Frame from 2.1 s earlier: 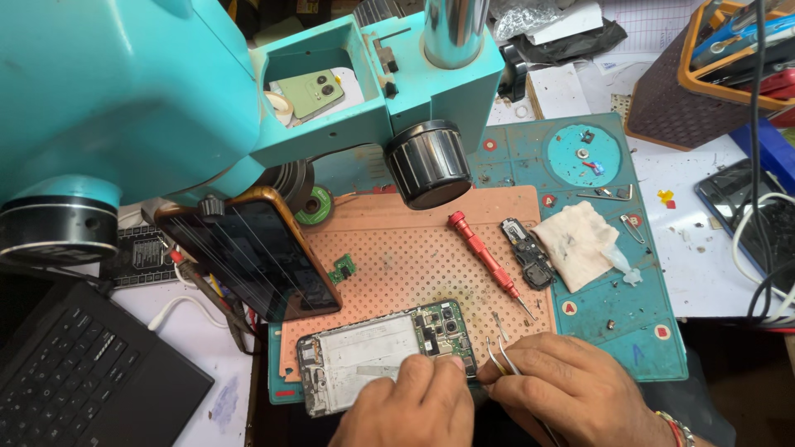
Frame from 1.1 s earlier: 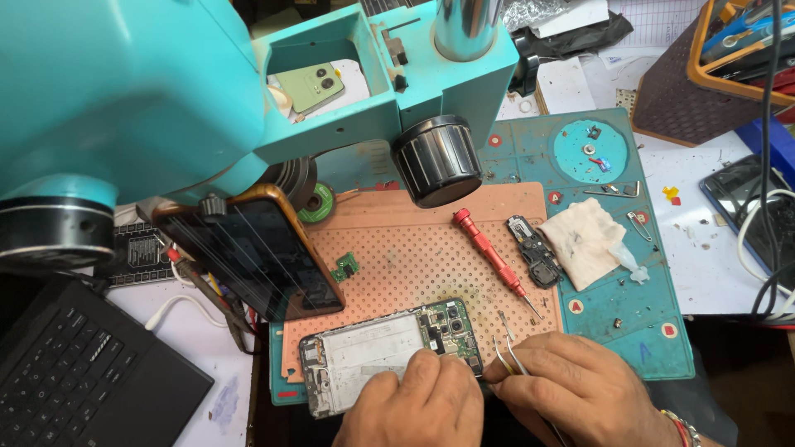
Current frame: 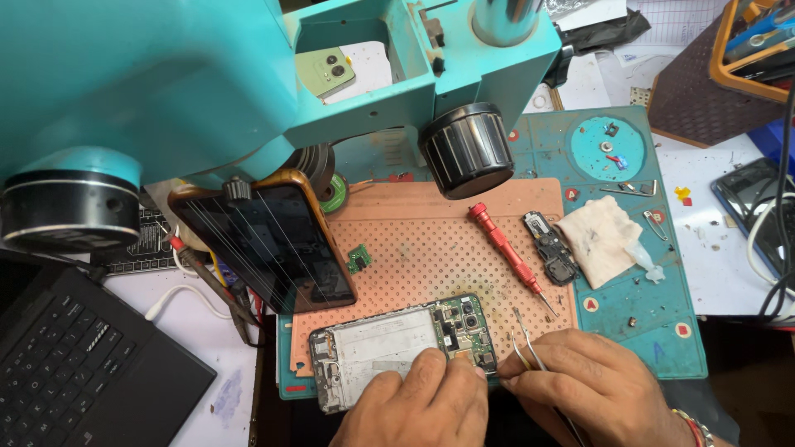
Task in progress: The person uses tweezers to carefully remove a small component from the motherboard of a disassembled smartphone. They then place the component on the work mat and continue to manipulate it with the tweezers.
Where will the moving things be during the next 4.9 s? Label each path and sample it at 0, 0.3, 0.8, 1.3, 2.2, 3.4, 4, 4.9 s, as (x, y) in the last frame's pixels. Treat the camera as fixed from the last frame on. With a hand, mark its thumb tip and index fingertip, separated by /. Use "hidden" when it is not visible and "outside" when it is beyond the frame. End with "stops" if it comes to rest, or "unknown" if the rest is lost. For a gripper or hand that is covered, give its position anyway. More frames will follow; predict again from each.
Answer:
curved metal tweezers: (550, 390) (551, 395) (564, 398) (576, 392) (585, 392) (545, 438) (611, 377) (553, 386)
left hand: (465, 400)/(468, 382) (470, 394)/(465, 387) (469, 396)/(456, 397) (479, 401)/(467, 404) (481, 397)/(471, 398) (499, 424)/(479, 432) unknown
right hand: (516, 396)/(523, 382) (515, 404)/(523, 384) (513, 394)/(530, 381) (560, 425)/(545, 344) (595, 414)/(564, 349) outside/(576, 439) (614, 379)/(583, 341) (538, 382)/(526, 352)

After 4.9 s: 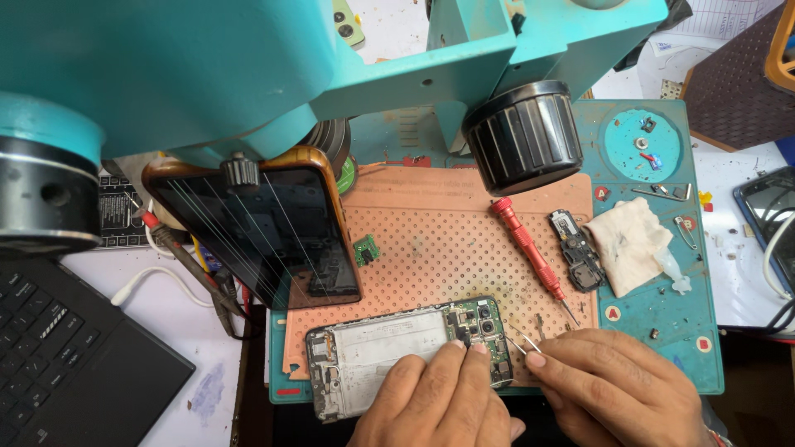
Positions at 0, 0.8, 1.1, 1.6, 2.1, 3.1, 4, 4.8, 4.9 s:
left hand: (518, 427)/(477, 401) (505, 391)/(474, 392) (503, 389)/(477, 385) (505, 390)/(475, 392) (506, 390)/(476, 382) (505, 389)/(476, 384) (506, 390)/(478, 380) (508, 390)/(479, 374) (508, 391)/(478, 373)
right hand: (546, 383)/(539, 353) (546, 378)/(538, 354) (550, 381)/(540, 355) (538, 393)/(533, 364) (545, 374)/(541, 349) stops

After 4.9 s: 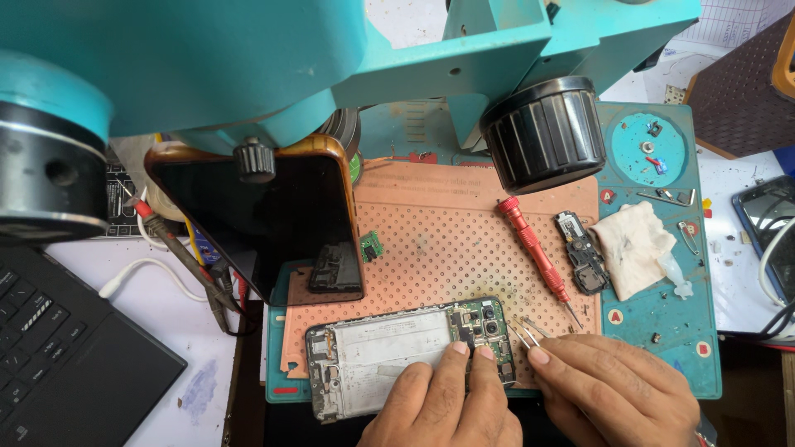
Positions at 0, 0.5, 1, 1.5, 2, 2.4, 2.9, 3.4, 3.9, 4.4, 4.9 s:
curved metal tweezers: (564, 385) (566, 386) (568, 385) (567, 387) (569, 387) (572, 387) (567, 387) (572, 384) (570, 385) (582, 383) (575, 381)
left hand: (508, 394)/(477, 376) (507, 394)/(479, 372) (508, 397)/(480, 374) (504, 393)/(478, 380) (506, 389)/(474, 392) (505, 391)/(477, 383) (501, 388)/(475, 374) (502, 389)/(473, 377) (499, 389)/(477, 393) (504, 375)/(480, 388) (491, 369)/(476, 383)
right hand: (540, 373)/(542, 346) (544, 371)/(545, 347) (545, 368)/(547, 346) (546, 373)/(545, 348) (547, 372)/(548, 348) (546, 368)/(548, 349) (541, 370)/(545, 347) (545, 367)/(547, 346) (544, 369)/(546, 345) (525, 356)/(529, 333) (521, 346)/(528, 334)

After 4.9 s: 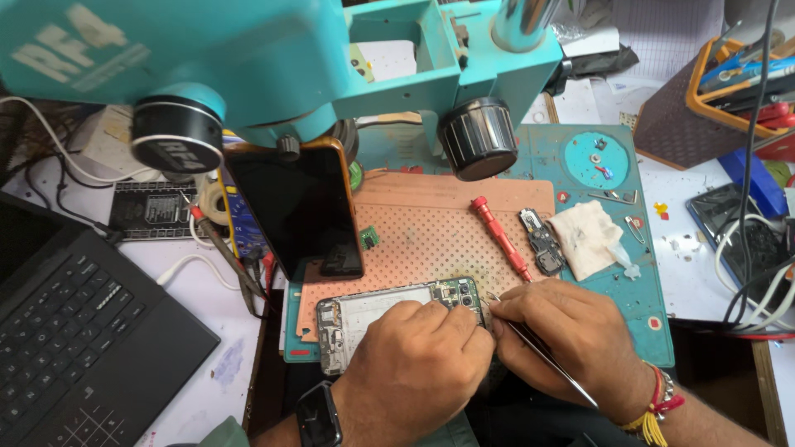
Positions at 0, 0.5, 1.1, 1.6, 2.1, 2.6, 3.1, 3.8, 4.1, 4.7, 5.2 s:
left hand: (470, 343)/(458, 354) (273, 276)/(243, 158) (294, 287)/(280, 196) (284, 293)/(266, 212) (262, 254)/(247, 197) (469, 368)/(463, 351) (482, 379)/(459, 332) (483, 381)/(460, 338) (482, 377)/(461, 337) (484, 376)/(461, 343) (480, 379)/(463, 345)

